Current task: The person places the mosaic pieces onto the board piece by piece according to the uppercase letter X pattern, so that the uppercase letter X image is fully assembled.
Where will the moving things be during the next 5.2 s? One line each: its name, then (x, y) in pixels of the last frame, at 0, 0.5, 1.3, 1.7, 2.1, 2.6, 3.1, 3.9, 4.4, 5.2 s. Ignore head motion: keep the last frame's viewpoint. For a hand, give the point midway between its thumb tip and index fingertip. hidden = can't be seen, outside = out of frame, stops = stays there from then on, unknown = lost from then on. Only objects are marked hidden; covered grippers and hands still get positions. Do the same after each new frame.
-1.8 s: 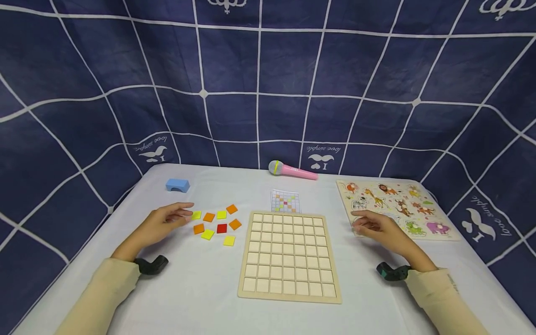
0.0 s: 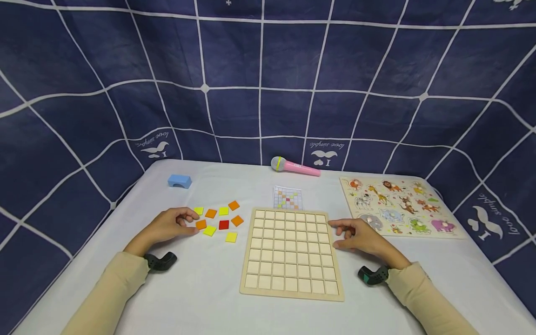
orange square mosaic tile: (201, 224) (201, 224) (201, 221) (205, 219) (214, 218) (232, 214) (250, 216) (267, 214) (274, 212) (272, 217)
left hand: (192, 229) (191, 230) (192, 225) (195, 224) (204, 221) (223, 218) (242, 220) (260, 217) (267, 217) (266, 221)

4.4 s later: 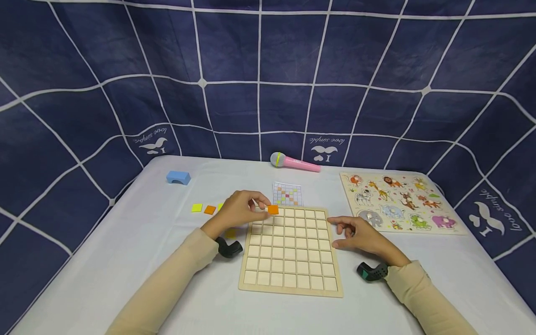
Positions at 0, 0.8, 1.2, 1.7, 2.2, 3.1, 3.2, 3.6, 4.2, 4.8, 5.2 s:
orange square mosaic tile: (273, 209) (271, 214) (269, 217) stops
left hand: (266, 214) (265, 218) (262, 220) (262, 223) (262, 223) (262, 220) (261, 217) (260, 214) (240, 216) (212, 221) (202, 228)

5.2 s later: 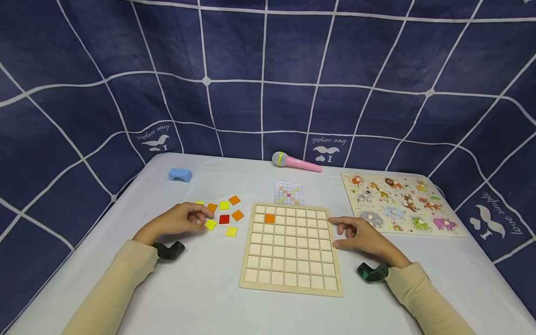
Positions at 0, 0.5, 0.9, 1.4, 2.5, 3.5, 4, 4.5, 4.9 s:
yellow square mosaic tile: (210, 224) (210, 225) (210, 225) (214, 219) (242, 210) (280, 206) (298, 209) (312, 213) (315, 217)
left hand: (204, 226) (203, 229) (203, 230) (206, 224) (236, 214) (274, 210) (294, 213) (309, 217) (312, 220)

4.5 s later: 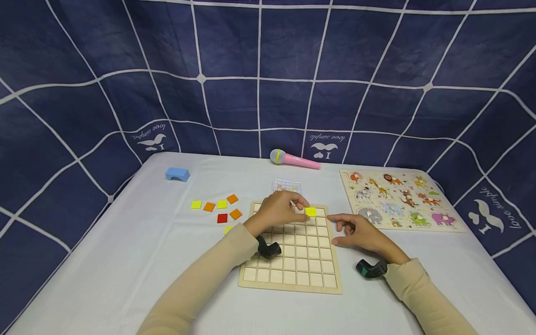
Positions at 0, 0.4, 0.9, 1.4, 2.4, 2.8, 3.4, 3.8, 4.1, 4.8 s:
left hand: (307, 215) (311, 218) (309, 222) (307, 224) (303, 222) (292, 220) (243, 209) (215, 204) (204, 206) (202, 210)

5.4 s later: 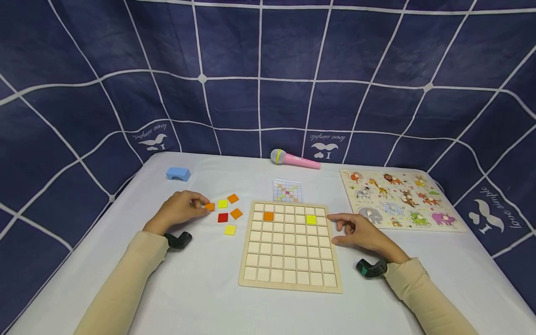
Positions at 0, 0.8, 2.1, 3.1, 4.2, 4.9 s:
orange square mosaic tile: (209, 207) (223, 203) (268, 216) (280, 222) stops
left hand: (202, 210) (216, 207) (262, 221) (277, 228) (275, 230) (255, 221)

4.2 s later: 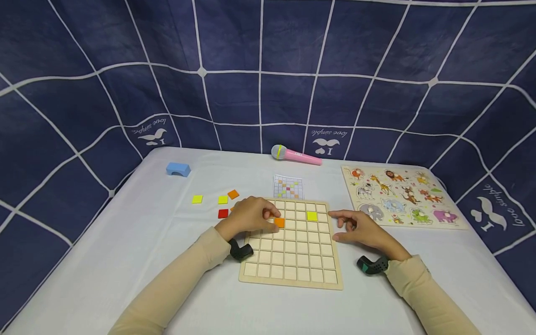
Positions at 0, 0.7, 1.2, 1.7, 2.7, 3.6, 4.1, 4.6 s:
yellow square mosaic tile: (231, 227) (231, 227) (231, 227) (230, 226) (241, 225) (270, 223) (285, 223) (297, 222)
left hand: (276, 226) (255, 218) (231, 230) (224, 231) (233, 230) (265, 228) (280, 227) (293, 225)

